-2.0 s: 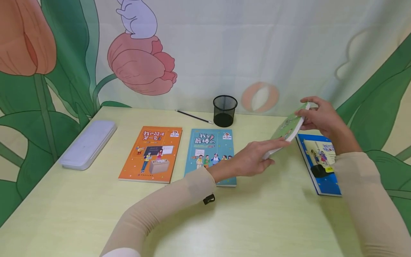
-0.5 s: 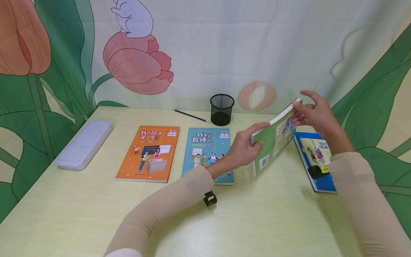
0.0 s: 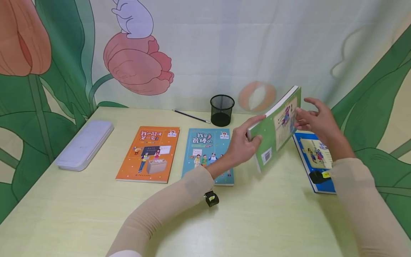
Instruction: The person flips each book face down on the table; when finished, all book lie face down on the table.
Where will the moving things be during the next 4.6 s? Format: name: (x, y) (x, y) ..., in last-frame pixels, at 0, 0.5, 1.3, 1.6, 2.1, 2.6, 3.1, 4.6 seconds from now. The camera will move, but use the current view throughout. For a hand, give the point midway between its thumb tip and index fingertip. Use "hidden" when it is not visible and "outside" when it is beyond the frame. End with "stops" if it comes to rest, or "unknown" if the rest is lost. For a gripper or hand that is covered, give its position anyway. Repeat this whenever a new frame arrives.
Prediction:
green book: (275, 131) (275, 121) (277, 119) (276, 119) (277, 118) (278, 121) (272, 135) (271, 155)
left hand: (259, 127) (256, 120) (256, 118) (255, 118) (254, 117) (254, 122) (252, 134) (253, 159)
right hand: (294, 104) (293, 109) (290, 112) (289, 113) (292, 113) (295, 113) (293, 117) (278, 131)

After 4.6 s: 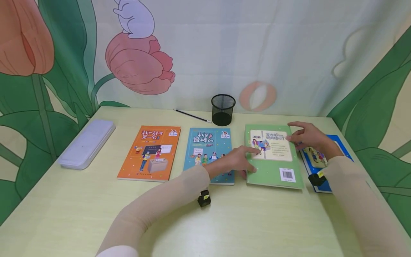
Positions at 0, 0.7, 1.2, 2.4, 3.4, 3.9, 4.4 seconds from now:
left hand: (254, 159) (255, 162) (256, 162) (257, 163) (255, 161) (254, 153) (242, 147)
right hand: (280, 130) (278, 135) (278, 136) (279, 137) (280, 138) (282, 131) (272, 123)

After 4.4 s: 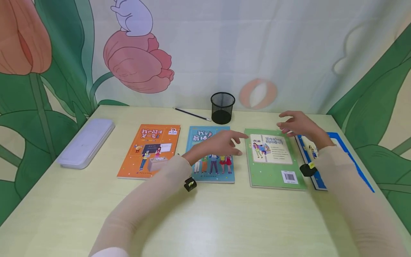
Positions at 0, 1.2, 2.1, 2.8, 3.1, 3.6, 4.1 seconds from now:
left hand: (242, 145) (212, 167) (211, 170) stops
right hand: (272, 121) (235, 123) (224, 128) (220, 129) (219, 129) stops

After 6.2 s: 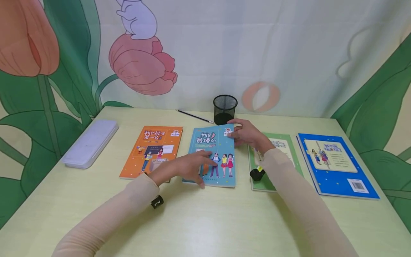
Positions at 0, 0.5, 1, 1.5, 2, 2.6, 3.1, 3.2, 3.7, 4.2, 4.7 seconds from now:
light teal book: (211, 154) (211, 152) (213, 149) (216, 147) (219, 141) (222, 135) (221, 134) (221, 134) (217, 136) (219, 129) (219, 124)
left hand: (211, 172) (219, 169) (228, 165) (230, 164) (226, 161) (218, 152) (215, 143) (214, 141) (209, 134) (204, 127) (201, 122)
right hand: (226, 129) (227, 126) (229, 122) (231, 121) (231, 120) (233, 117) (234, 114) (235, 113) (236, 109) (242, 107) (242, 113)

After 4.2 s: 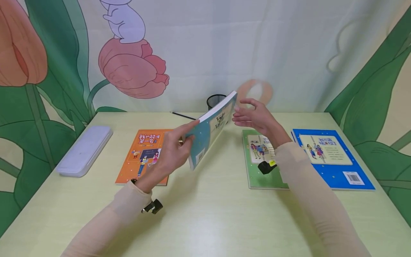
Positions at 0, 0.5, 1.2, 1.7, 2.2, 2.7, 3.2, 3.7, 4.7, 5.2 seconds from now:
light teal book: (213, 130) (211, 125) (212, 114) (211, 114) (212, 115) (213, 119) (213, 126) (214, 133) (213, 144) (211, 148)
left hand: (197, 128) (193, 123) (191, 118) (190, 118) (189, 119) (190, 124) (193, 127) (195, 134) (196, 151) (195, 155)
right hand: (235, 106) (236, 112) (232, 109) (233, 109) (234, 109) (236, 112) (237, 115) (237, 116) (233, 119) (230, 122)

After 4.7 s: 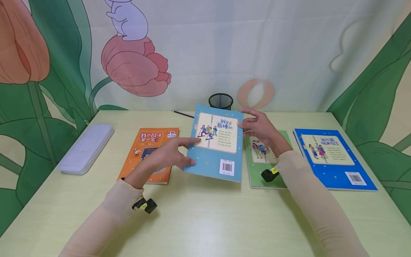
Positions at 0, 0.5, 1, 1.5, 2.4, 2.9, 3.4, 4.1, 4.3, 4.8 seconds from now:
light teal book: (216, 142) (213, 146) (213, 151) (212, 155) stops
left hand: (199, 150) (197, 153) (198, 158) (198, 161) stops
right hand: (235, 118) (232, 121) (230, 125) (228, 128) (228, 131) stops

